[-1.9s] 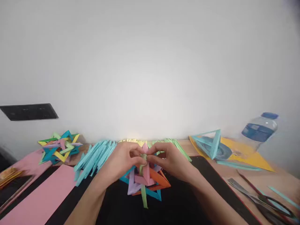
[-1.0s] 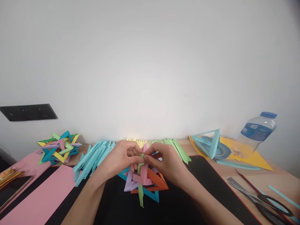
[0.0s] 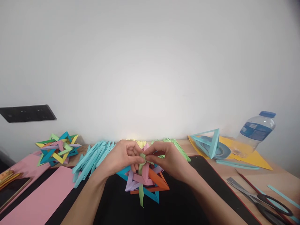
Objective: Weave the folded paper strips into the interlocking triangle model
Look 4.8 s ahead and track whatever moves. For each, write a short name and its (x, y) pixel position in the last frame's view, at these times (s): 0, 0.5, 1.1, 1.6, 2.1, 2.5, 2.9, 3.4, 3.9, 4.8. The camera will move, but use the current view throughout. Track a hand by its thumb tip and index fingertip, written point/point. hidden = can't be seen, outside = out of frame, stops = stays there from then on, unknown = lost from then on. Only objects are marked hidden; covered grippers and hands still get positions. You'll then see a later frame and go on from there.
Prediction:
orange, pink, lilac, blue and green interlocking paper triangle model: (143, 176) (144, 176) (143, 175) (144, 176) (144, 177) (146, 178) (142, 176) (136, 170) (134, 170) (134, 170)
left hand: (148, 162)/(144, 158) (148, 162)/(144, 159) (148, 160)/(143, 159) (145, 159)/(144, 159) (147, 166)/(147, 163) (146, 164)/(146, 165) (142, 156)/(141, 160) (139, 151)/(136, 155) (137, 148)/(131, 152) (138, 148)/(129, 152)
right hand: (146, 158)/(144, 159) (145, 157)/(141, 158) (145, 155)/(138, 155) (146, 158)/(140, 155) (144, 157)/(139, 159) (145, 156)/(142, 160) (144, 153)/(140, 155) (148, 145)/(145, 145) (142, 186)/(143, 178) (138, 178)/(140, 173)

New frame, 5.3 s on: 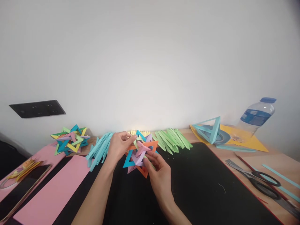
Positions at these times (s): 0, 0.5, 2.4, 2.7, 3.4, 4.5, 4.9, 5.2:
orange, pink, lilac, blue and green interlocking paper triangle model: (141, 154) (142, 153) (152, 157) (153, 159) (149, 174) (148, 179) (152, 185) (150, 186)
left hand: (139, 137)/(134, 141) (136, 136)/(135, 139) (135, 147)/(137, 146) (139, 151)/(139, 149) (135, 159)/(137, 155) (134, 170)/(133, 173) (137, 184)/(139, 188) (132, 183)/(133, 186)

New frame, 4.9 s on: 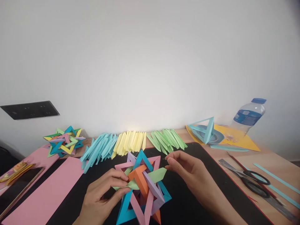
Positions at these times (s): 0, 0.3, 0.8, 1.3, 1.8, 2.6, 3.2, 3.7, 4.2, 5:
orange, pink, lilac, blue and green interlocking paper triangle model: (142, 187) (140, 189) (134, 187) (137, 190) (138, 190) (137, 189) (136, 192) (138, 191) (138, 190) (140, 189)
left hand: (127, 186)/(129, 190) (123, 186)/(123, 189) (119, 180)/(119, 180) (124, 185)/(131, 181) (125, 185)/(131, 185) (122, 187)/(127, 179) outside/(133, 189) (123, 207)/(135, 188) (122, 206)/(134, 188) (122, 202)/(140, 187)
right hand: (167, 159)/(166, 164) (176, 159)/(179, 184) (166, 152)/(174, 181) (162, 154)/(175, 184) (163, 159)/(176, 187) (162, 162)/(175, 186) (160, 174)/(177, 208) (161, 175)/(178, 209) (161, 178)/(178, 207) (162, 174)/(177, 199)

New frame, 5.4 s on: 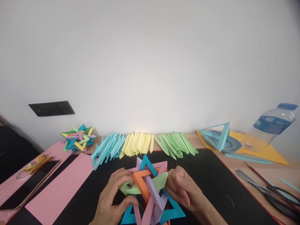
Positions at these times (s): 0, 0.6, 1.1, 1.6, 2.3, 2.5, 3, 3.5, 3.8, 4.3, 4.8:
orange, pink, lilac, blue and green interlocking paper triangle model: (150, 193) (147, 193) (148, 199) (146, 200) (144, 203) (143, 202) (142, 203) (143, 201) (143, 199) (139, 176) (140, 176)
left hand: (135, 194)/(132, 181) (134, 189)/(129, 191) (133, 192)/(134, 201) (133, 193)/(130, 205) (129, 198)/(129, 210) (129, 197)/(128, 209) (128, 197)/(127, 209) (129, 197)/(130, 204) (130, 192)/(129, 200) (135, 180)/(137, 185) (135, 180)/(137, 184)
right hand: (175, 174)/(189, 204) (172, 185)/(167, 183) (161, 187)/(159, 196) (161, 189)/(163, 202) (155, 200)/(159, 203) (156, 194)/(162, 202) (155, 192)/(158, 202) (154, 193)/(153, 197) (154, 188)/(153, 195) (152, 170)/(148, 169) (152, 169)/(148, 170)

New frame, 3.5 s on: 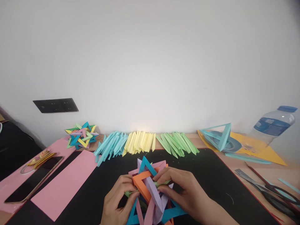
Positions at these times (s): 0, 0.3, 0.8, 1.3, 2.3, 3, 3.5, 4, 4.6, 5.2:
orange, pink, lilac, blue and green interlocking paper triangle model: (149, 194) (149, 192) (145, 171) (146, 171) (149, 163) (150, 159) (151, 160) (146, 155) (147, 156) (150, 159)
left hand: (136, 190)/(137, 197) (136, 186)/(136, 193) (141, 175)/(143, 180) (140, 175)/(143, 179) (141, 159)/(138, 157) (139, 154)/(139, 153) (141, 155)/(140, 152) (136, 148)/(135, 146) (141, 158)/(134, 136) (143, 161)/(131, 140)
right hand: (160, 187)/(159, 191) (159, 182)/(159, 188) (158, 166)/(154, 164) (158, 165)/(153, 166) (164, 159)/(161, 152) (165, 152)/(163, 151) (165, 152)/(165, 151) (167, 148)/(163, 147) (158, 158)/(157, 147) (167, 151)/(168, 138)

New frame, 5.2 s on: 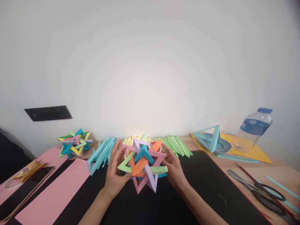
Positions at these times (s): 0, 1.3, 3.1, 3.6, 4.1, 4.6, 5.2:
orange, pink, lilac, blue and green interlocking paper triangle model: (143, 164) (148, 165) (141, 167) (145, 170) (145, 171) (148, 183) (144, 175)
left hand: (135, 167)/(124, 146) (145, 174)/(135, 146) (122, 149)/(133, 148) (120, 160)/(129, 150) (129, 156)/(131, 149) (135, 171)/(132, 170) (128, 163)/(126, 166)
right hand: (160, 155)/(161, 143) (163, 154)/(158, 147) (160, 157)/(156, 148) (161, 155)/(154, 149) (161, 154)/(157, 158) (157, 156)/(156, 165) (160, 156)/(151, 156)

